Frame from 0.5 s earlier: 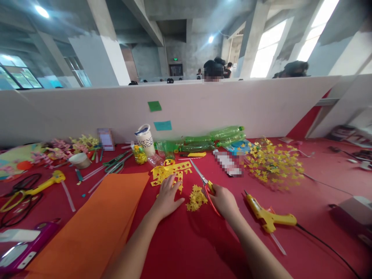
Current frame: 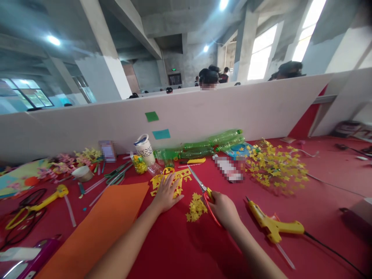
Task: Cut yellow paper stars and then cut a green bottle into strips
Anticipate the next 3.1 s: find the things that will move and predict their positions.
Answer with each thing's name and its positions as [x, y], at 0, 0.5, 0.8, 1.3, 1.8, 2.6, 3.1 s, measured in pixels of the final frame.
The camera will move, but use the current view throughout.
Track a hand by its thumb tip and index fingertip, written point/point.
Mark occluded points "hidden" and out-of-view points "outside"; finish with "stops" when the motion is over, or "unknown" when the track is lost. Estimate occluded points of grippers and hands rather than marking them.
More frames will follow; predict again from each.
red and yellow scissors: [206, 193] [211, 188] [212, 187] [213, 185] [214, 186] [199, 181] [201, 184]
yellow paper offcuts: [170, 181] [172, 175] [170, 177] [167, 175] stops
left hand: [182, 195]/[181, 179] [175, 181]/[173, 167] [176, 191]/[175, 172] [184, 183]/[185, 176] [180, 187]/[181, 175] [166, 179]/[164, 172] [165, 179]/[164, 171]
right hand: [205, 198]/[214, 205] [214, 196]/[217, 202] [215, 195]/[219, 198] [217, 193]/[220, 197] [220, 195]/[222, 196] [208, 188]/[209, 183] unknown

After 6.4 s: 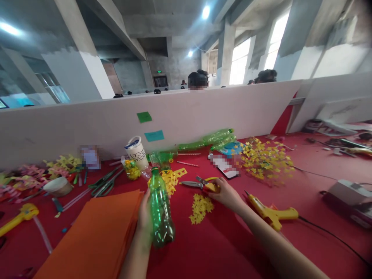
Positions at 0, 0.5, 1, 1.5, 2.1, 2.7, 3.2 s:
green plastic bottle: [160, 208] [160, 211] [163, 212] [166, 213] [173, 201] [188, 195] [146, 202]
yellow and black utility knife: [208, 184] [212, 178] [194, 234] [208, 191] [207, 192] [219, 178] [209, 189]
right hand: [210, 191]/[211, 185] [217, 185]/[216, 181] [190, 225]/[192, 236] [203, 190]/[202, 195] [199, 198]/[207, 197] [213, 181]/[218, 183] [204, 193]/[206, 194]

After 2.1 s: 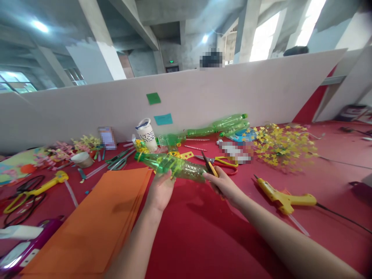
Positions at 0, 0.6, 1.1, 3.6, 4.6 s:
green plastic bottle: [174, 167] [188, 161] [147, 162] [159, 188] hidden
yellow and black utility knife: [212, 172] [228, 160] [222, 172] [222, 175] [217, 183]
left hand: [172, 170]/[169, 158] [157, 168]/[162, 155] [157, 178]/[148, 155] [160, 202]/[150, 188] unknown
right hand: [202, 174]/[211, 175] [218, 158]/[224, 162] [207, 169]/[210, 172] [206, 173]/[209, 171] [210, 174]/[212, 170]

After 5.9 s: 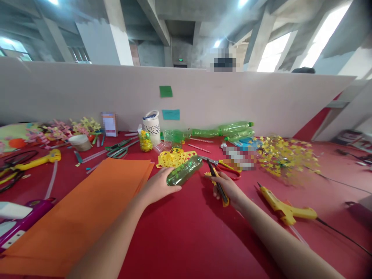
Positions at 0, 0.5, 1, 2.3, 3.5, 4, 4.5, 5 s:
green plastic bottle: [182, 172] [181, 178] [181, 179] [183, 179] [184, 178] stops
yellow and black utility knife: [218, 184] [208, 183] [210, 190] [204, 187] [202, 187] [201, 188] stops
left hand: [180, 187]/[174, 168] [176, 174]/[176, 172] [166, 165]/[167, 173] [182, 184]/[180, 172] [185, 186]/[184, 177] [185, 185]/[183, 175] [184, 185]/[183, 176] [187, 190]/[182, 177]
right hand: [211, 177]/[210, 177] [206, 183]/[206, 183] [209, 182]/[209, 192] [205, 191]/[203, 192] [205, 191]/[205, 190] [210, 197]/[204, 191] [211, 199]/[205, 195] [205, 195]/[205, 196]

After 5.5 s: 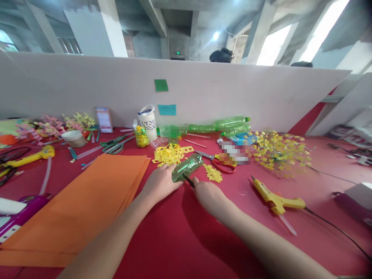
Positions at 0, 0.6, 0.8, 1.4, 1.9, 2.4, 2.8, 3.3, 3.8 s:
right hand: [200, 188]/[196, 186] [197, 190]/[199, 189] [198, 190]/[201, 189] [195, 189]/[198, 190] [198, 186]/[199, 187] [195, 187]/[197, 189] [205, 192]/[200, 194] [192, 185]/[194, 186] [192, 188]/[195, 191]

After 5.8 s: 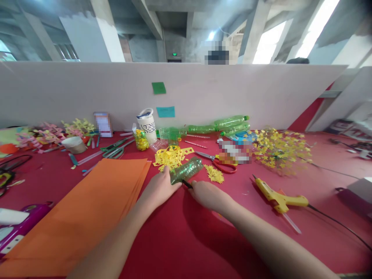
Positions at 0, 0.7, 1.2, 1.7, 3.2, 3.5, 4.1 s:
green plastic bottle: [181, 174] [184, 175] [179, 172] [175, 175] [172, 161] stops
yellow and black utility knife: [191, 186] [193, 186] [191, 184] [192, 178] [206, 152] [208, 152] [200, 143]
left hand: [178, 181]/[170, 172] [181, 187]/[178, 170] [178, 172]/[174, 167] [180, 181]/[176, 169] [173, 165]/[174, 161] stops
right hand: [192, 188]/[194, 192] [195, 188]/[199, 194] [193, 186]/[194, 190] [194, 182]/[196, 184] [220, 161]/[218, 159] [220, 161]/[218, 158] [224, 162]/[222, 161]

